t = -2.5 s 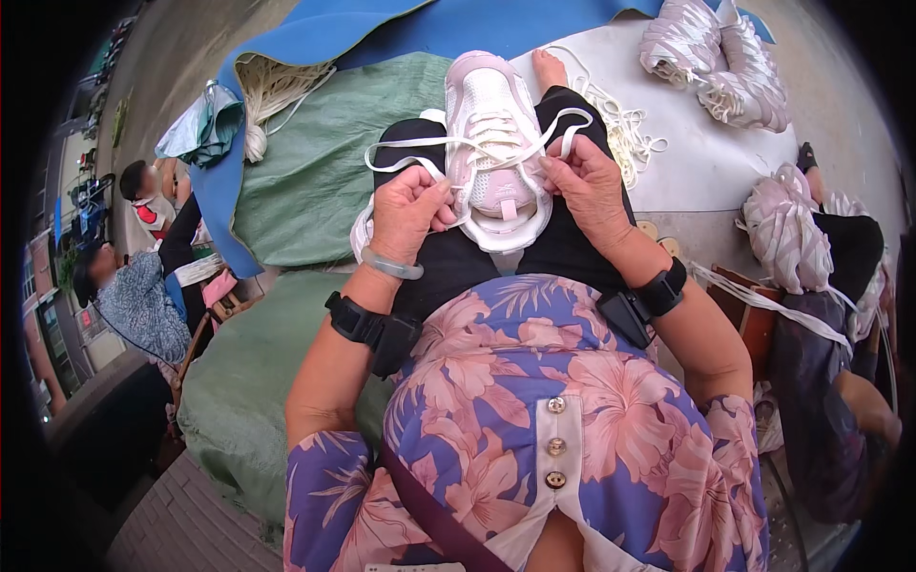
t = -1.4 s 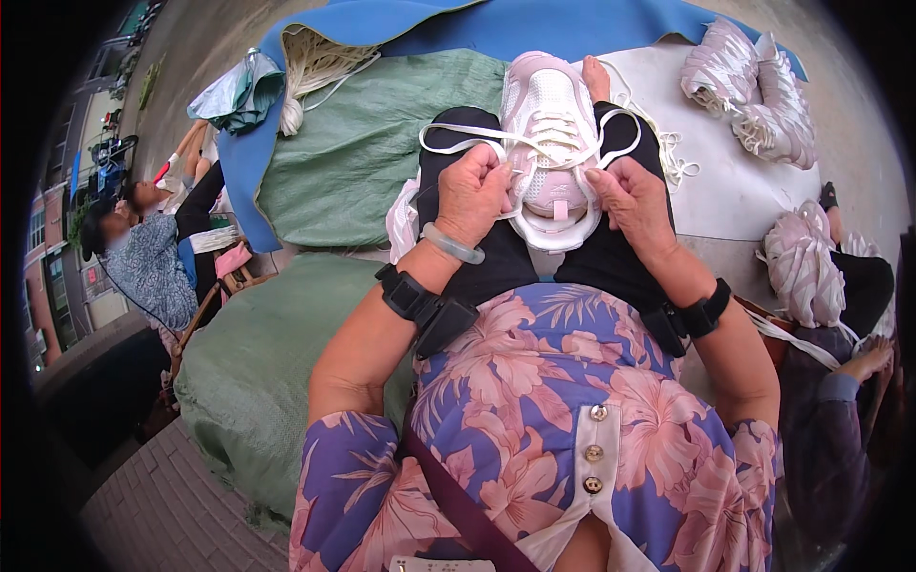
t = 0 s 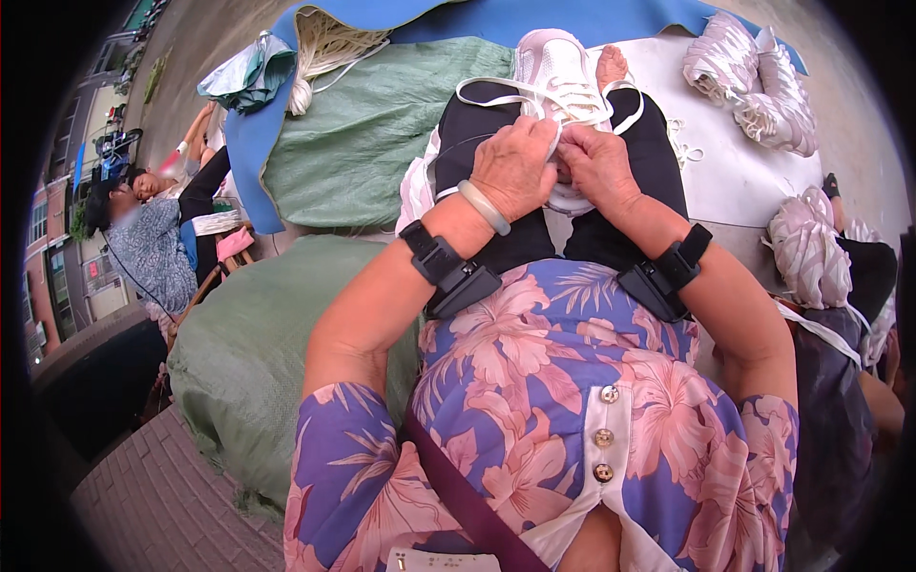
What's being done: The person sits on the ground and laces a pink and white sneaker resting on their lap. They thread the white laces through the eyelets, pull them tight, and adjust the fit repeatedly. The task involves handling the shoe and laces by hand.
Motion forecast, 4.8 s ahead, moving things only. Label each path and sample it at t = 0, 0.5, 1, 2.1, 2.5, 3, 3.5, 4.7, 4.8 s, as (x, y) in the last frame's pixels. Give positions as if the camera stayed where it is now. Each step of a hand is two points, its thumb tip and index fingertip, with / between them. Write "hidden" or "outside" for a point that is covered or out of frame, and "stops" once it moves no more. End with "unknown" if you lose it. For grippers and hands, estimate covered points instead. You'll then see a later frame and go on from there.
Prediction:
stack of laced pink and white sneaker uppers: (558, 107) (556, 119) (557, 107) (555, 119) (573, 119) stops
pink and white sneaker upper: hidden hidden hidden hidden hidden (421, 225) (431, 227) (475, 140) (483, 160)
white shoelace: (561, 97) (560, 114) (559, 105) (541, 152) (574, 130) stops
left hand: (549, 161)/(552, 130) (535, 154)/(540, 129) (559, 151)/(569, 153) (444, 180)/(438, 186) (431, 148)/(431, 146) (380, 142)/(381, 147) (411, 208)/(414, 224) (247, 122)/(373, 97) (293, 140)/(400, 116)
right hand: (561, 147)/(559, 149) (649, 208)/(652, 222) (582, 164)/(593, 139) (601, 159)/(604, 127) (672, 166)/(669, 152) (685, 178)/(679, 170) (687, 176)/(682, 170) (734, 261)/(732, 252) (694, 234)/(690, 218)

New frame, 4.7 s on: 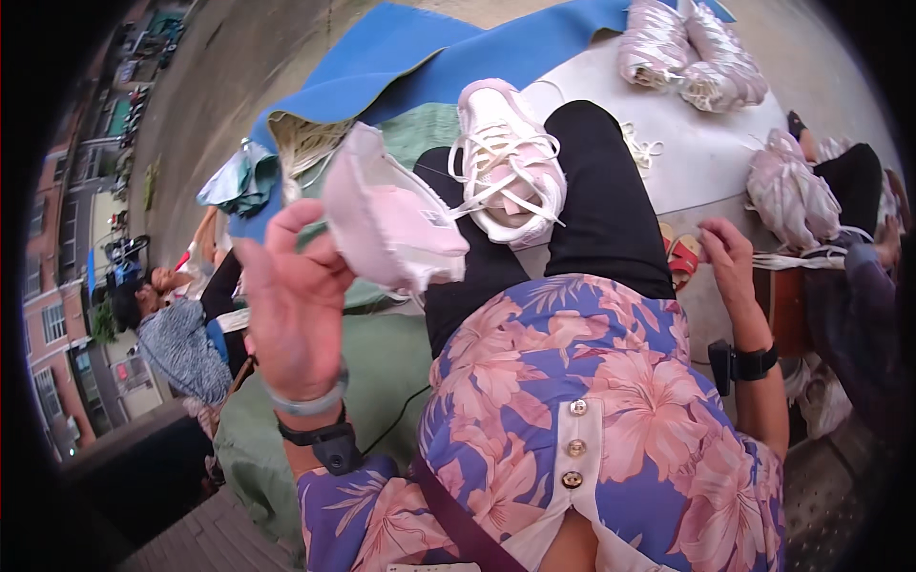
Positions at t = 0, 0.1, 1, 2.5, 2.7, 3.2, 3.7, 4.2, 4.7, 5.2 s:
pink and white sneaker upper: (394, 214) (407, 227) (431, 158) (513, 157) (513, 160) (505, 178) (491, 205) (494, 201) (514, 240) (522, 197)
white shoelace: hidden hidden hidden hidden hidden hidden (631, 221) (630, 208) (645, 201) (665, 158)
left hand: (237, 239)/(318, 202) (269, 247)/(343, 210) (452, 289)/(459, 286) (498, 188)/(476, 190) (500, 190)/(478, 192) (469, 203)/(456, 189) (458, 233)/(449, 219) (463, 229)/(453, 216) (495, 286)/(476, 246) (490, 243)/(481, 219)
right hand: (705, 233)/(701, 226) (647, 223)/(640, 209) (467, 202)/(463, 214) (551, 166)/(559, 146) (558, 180)/(560, 169) (648, 124)/(645, 120) (634, 218)/(635, 217) (627, 211)/(631, 206) (642, 199)/(644, 199) (668, 152)/(669, 150)

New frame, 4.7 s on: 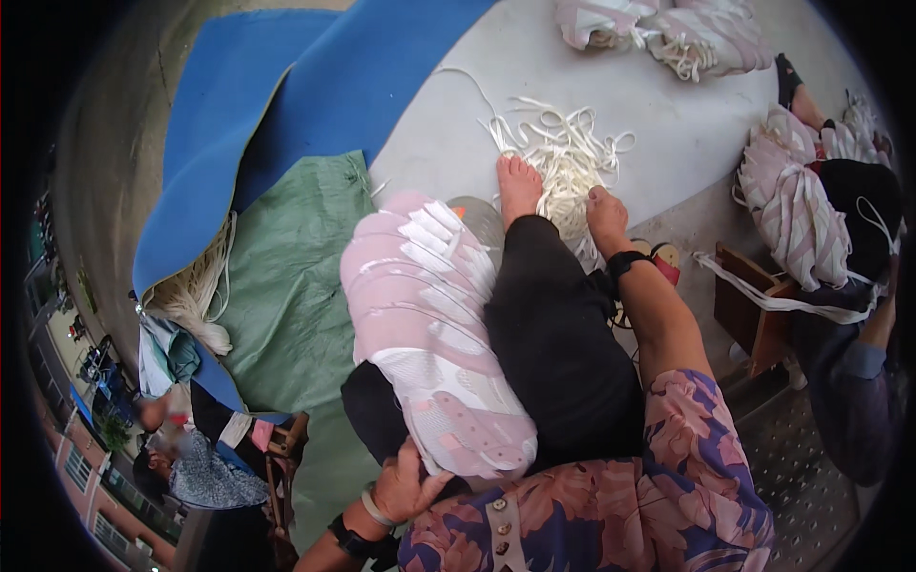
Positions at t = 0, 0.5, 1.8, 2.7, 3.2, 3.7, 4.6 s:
pink and white sneaker upper: (451, 393) (446, 378) (471, 431) (428, 443) (423, 414) (429, 423) (431, 427)
white shoelace: (593, 200) (621, 185) (414, 417) (436, 419) (408, 370) (416, 377) (417, 370)
left hand: (450, 477)/(417, 427) (431, 436)/(411, 399) (371, 450)/(366, 439) (419, 450)/(416, 437) (403, 386)/(388, 384) (413, 378)/(399, 380) (413, 372)/(398, 371)
right hand: (589, 200)/(591, 195) (627, 180)/(627, 170) (461, 405)/(452, 376) (449, 395)/(437, 368) (442, 363)/(447, 351) (444, 380)/(446, 372) (442, 374)/(440, 368)

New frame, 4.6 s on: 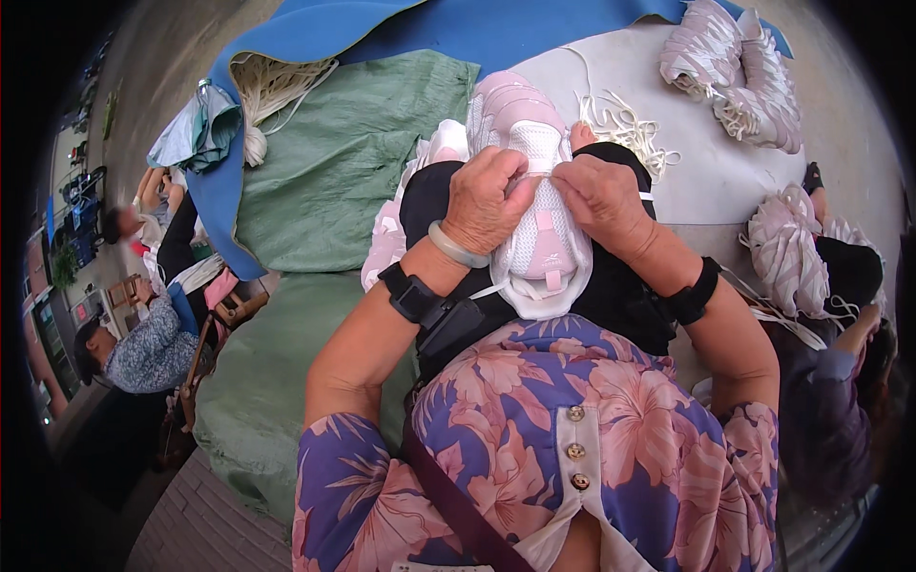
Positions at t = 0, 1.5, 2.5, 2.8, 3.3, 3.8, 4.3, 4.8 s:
white shoelace: (540, 174) (533, 166) (543, 142) (534, 131) (540, 180) (542, 168) (538, 175) (531, 178)
left hand: (529, 181)/(522, 169) (344, 202)/(338, 196) (122, 173)/(124, 156) unknown
right hand: (562, 184)/(563, 179) (608, 177)/(598, 161) unknown

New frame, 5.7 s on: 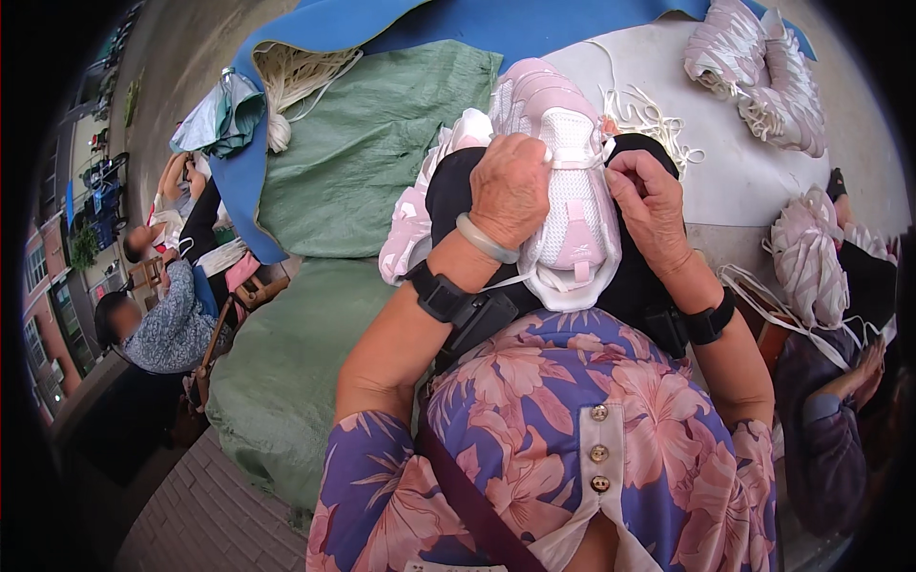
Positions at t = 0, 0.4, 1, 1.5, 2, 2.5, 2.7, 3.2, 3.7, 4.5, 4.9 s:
white shoelace: (572, 166) (559, 161) (553, 162) (542, 155) (576, 162) (558, 157) (553, 157) (551, 156) (560, 162) (588, 174) (589, 170)
left hand: (549, 164)/(537, 163) (558, 190)/(539, 143) (551, 184)/(537, 173) (547, 175)/(541, 166) (543, 178)/(525, 137) (495, 127)/(484, 115) (489, 132)/(490, 118) (471, 111)/(476, 111) (520, 160)/(514, 154) (569, 170)/(561, 165) (578, 175)/(563, 167)
right hand: (613, 177)/(615, 171) (591, 180)/(581, 170) (557, 179)/(566, 177) (555, 175)/(562, 176) (744, 312)/(747, 318) (670, 229)/(675, 210) (633, 217)/(633, 190) (642, 237)/(637, 224) (712, 301)/(716, 300) (597, 190)/(602, 154) (602, 183)/(599, 168)

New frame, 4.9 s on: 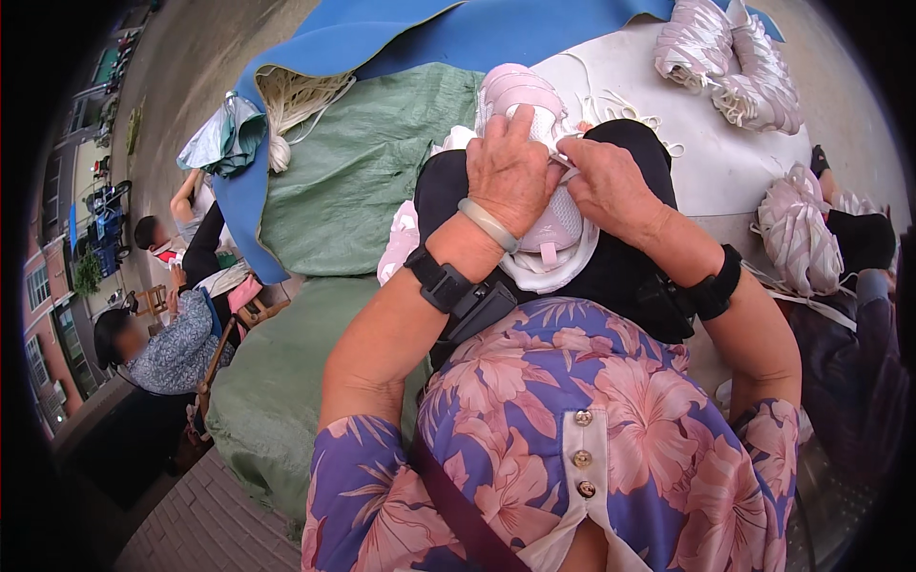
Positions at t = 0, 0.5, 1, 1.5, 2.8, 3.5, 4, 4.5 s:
white shoelace: (563, 166) (549, 169) (534, 160) (541, 162) (548, 161) (536, 155) (540, 137) (541, 150)
left hand: (552, 172)/(538, 165) (502, 202)/(486, 208) (369, 251)/(357, 246) (501, 176)/(495, 165) (467, 289)/(459, 299) (295, 290)/(299, 270) (196, 284)/(197, 280) (192, 235)/(189, 233)
right hand: (576, 177)/(572, 162) (572, 184)/(589, 152) (580, 164)/(582, 141) (576, 131)/(569, 134) (634, 196)/(633, 194) (814, 189)/(812, 179) unknown

